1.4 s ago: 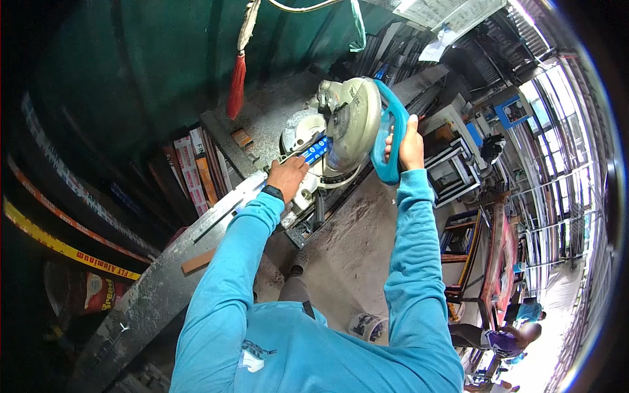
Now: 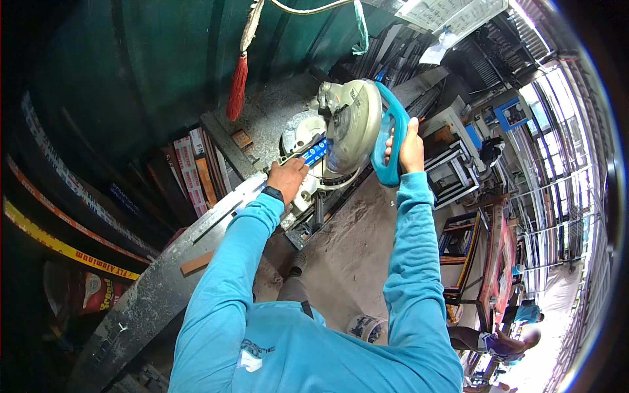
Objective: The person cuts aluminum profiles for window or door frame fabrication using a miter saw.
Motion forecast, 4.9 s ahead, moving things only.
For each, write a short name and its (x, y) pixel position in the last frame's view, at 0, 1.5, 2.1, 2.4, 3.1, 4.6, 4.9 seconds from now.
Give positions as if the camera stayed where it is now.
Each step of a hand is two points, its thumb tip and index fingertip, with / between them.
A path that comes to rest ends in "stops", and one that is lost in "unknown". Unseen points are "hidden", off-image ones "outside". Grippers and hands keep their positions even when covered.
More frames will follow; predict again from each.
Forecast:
miter saw head with teal handle: (369, 128) (361, 136) (359, 140) (380, 116) (380, 117) (379, 106) (380, 106)
black aluminum profile with blue film: (303, 162) (303, 161) (302, 163) (276, 181) (306, 253) (288, 180) (290, 179)
short wood-colored block: (198, 262) (198, 262) (198, 262) (198, 262) (238, 246) (295, 164) (296, 162)
left hand: (296, 178)/(306, 167) (296, 177)/(306, 166) (297, 176)/(306, 166) (287, 188)/(300, 177) (245, 258)/(243, 236) (281, 190)/(285, 171) (281, 186)/(287, 171)
right hand: (417, 119)/(391, 133) (402, 146)/(379, 152) (401, 149)/(378, 154) (429, 85)/(413, 95) (319, 227)/(301, 234) (420, 71)/(440, 72) (404, 74)/(406, 94)

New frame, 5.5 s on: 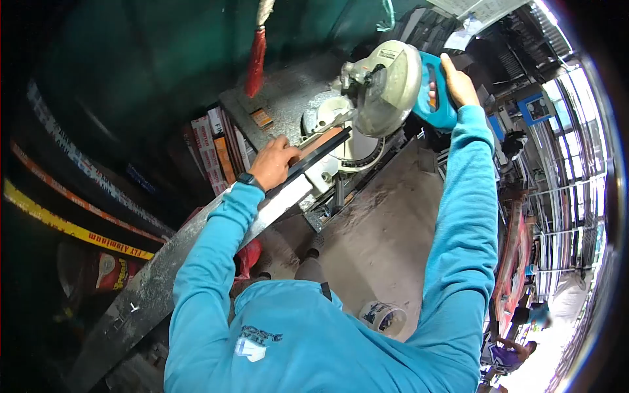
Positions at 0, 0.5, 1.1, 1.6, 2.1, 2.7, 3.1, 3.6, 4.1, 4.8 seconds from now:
miter saw head with teal handle: (404, 88) (399, 99) (397, 102) (397, 102) (393, 107) (391, 110) (389, 113) (387, 116) stops
black aluminum profile with blue film: (301, 165) (313, 157) stops
left hand: (289, 163)/(301, 155) (308, 163)/(311, 149) stops
right hand: (439, 54)/(434, 78) (452, 75)/(425, 90) (452, 84)/(423, 96) (449, 88)/(423, 105) (445, 101)/(418, 115) (443, 107)/(416, 119) (439, 114)/(413, 124) (433, 126)/(408, 132) (430, 132)/(406, 136) (427, 136)/(404, 138)

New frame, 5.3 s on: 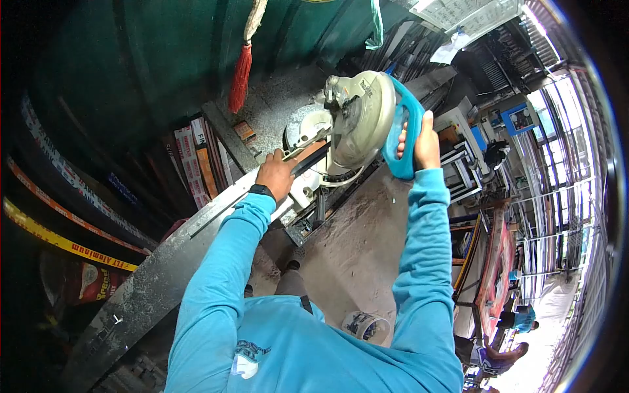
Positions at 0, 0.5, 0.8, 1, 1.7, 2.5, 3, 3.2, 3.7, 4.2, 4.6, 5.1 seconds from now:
miter saw head with teal handle: (378, 120) (376, 122) (374, 126) (372, 128) (369, 135) (375, 123) (373, 127) (385, 111) (398, 108) stops
black aluminum profile with blue film: (298, 169) (298, 169) (297, 167) (298, 167) (298, 167) (300, 168) (303, 173) (302, 194) (271, 138) hidden hidden hidden
short wood-colored block: (308, 152) (308, 152) (308, 152) (308, 152) (308, 152) (309, 152) (308, 153) (298, 167) (255, 121) (245, 126) (238, 131) (227, 138)
black aluminum profile with blue film: hidden hidden hidden hidden hidden hidden hidden hidden (416, 142) (400, 131) (379, 116) (400, 128)
left hand: (290, 178)/(295, 163) (291, 177)/(295, 162) (291, 178)/(296, 162) (291, 177)/(296, 162) (291, 177)/(296, 162) (291, 177)/(296, 161) (293, 177)/(297, 162) (281, 192)/(284, 180) (239, 147)/(236, 134) (258, 127)/(253, 115) (241, 134)/(228, 124) (248, 152)/(233, 158)
right hand: (431, 112)/(405, 127) (429, 117)/(403, 130) (427, 125)/(400, 136) (424, 130)/(397, 139) (412, 149)/(387, 153) (428, 122)/(401, 133) (426, 127)/(399, 136) (440, 81)/(422, 94) (454, 167)/(449, 164) (415, 151)/(418, 148) (392, 143)/(398, 128) (406, 153)/(409, 141)

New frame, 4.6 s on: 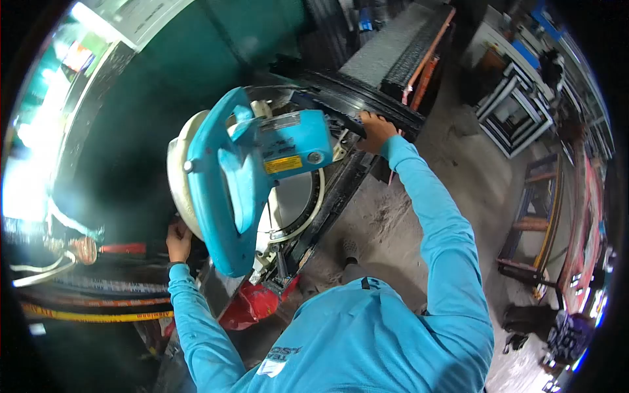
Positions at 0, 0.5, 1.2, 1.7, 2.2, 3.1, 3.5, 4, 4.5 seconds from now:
short wood-colored block: (175, 236) (168, 248) (241, 295) (196, 197) (185, 227) (170, 278) (170, 298) (196, 227) (194, 221)
black aluminum profile with blue film: (331, 113) (361, 118) (244, 280) (212, 219) stops
small aluminum offcut: hidden hidden hidden hidden (360, 128) (314, 298) hidden hidden hidden
left hand: (189, 225)/(179, 220) (185, 251)/(183, 255) (261, 303)/(247, 292) (202, 221)/(191, 206) (198, 212)/(193, 205) (186, 290)/(177, 286) (183, 312)/(174, 306) (199, 245)/(192, 237) (196, 218)/(192, 212)
right hand: (359, 145)/(363, 117) (378, 155)/(384, 130) (283, 307)/(273, 284) (294, 292)/(294, 267) (343, 157)/(354, 133) (311, 287)/(308, 293) (242, 307)/(244, 311) (395, 173)/(401, 169) (378, 113)/(383, 107)

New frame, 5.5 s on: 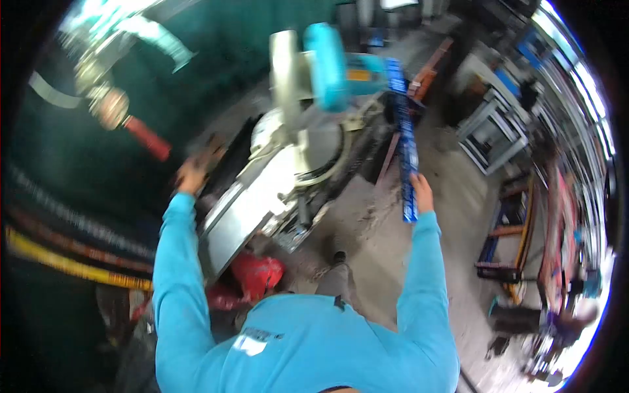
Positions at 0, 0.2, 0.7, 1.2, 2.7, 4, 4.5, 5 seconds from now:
miter saw head with teal handle: (316, 75) (316, 75) (316, 75) (316, 75) (321, 76) (315, 74) (309, 76) (304, 97)
short wood-colored block: (206, 155) (207, 160) (219, 150) stops
black aluminum profile with blue Alumstar film: (403, 140) (394, 177) (344, 225) (238, 224) (268, 171) (265, 174) (260, 179) (248, 179)
left hand: (206, 160)/(202, 154) (207, 160)/(202, 159) (257, 233)/(251, 200) (236, 246)/(237, 208) (258, 188)/(264, 173) (262, 185)/(264, 171) (254, 194)/(259, 181) (252, 191)/(253, 182)
right hand: (412, 175)/(409, 175) (389, 216)/(387, 208) (268, 275)/(280, 254) (271, 249)/(281, 232) (303, 55)/(348, 38) (307, 33)/(357, 31) (309, 57)/(316, 39) (330, 44)/(324, 72)

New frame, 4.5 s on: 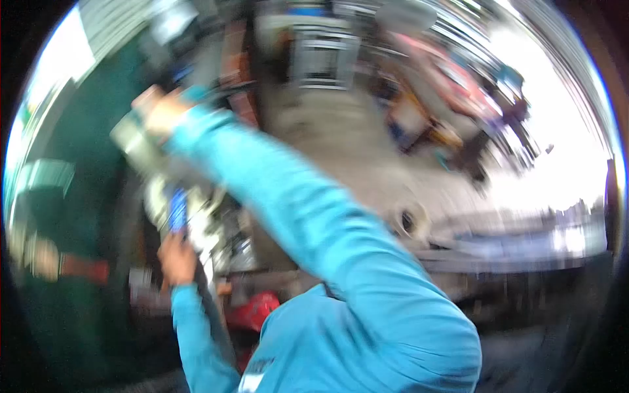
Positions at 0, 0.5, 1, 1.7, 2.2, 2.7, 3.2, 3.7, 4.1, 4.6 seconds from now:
miter saw head with teal handle: (152, 133) (148, 155) (147, 159) (150, 157) (151, 162) stops
right hand: (142, 119)/(138, 103) (146, 94)/(157, 118) (152, 103)/(163, 125) (158, 101)/(166, 129) (161, 107)/(171, 135) (165, 114)/(176, 138) (167, 113)/(177, 138) (170, 116)/(179, 141) (168, 114)/(178, 140) (165, 113)/(175, 139)

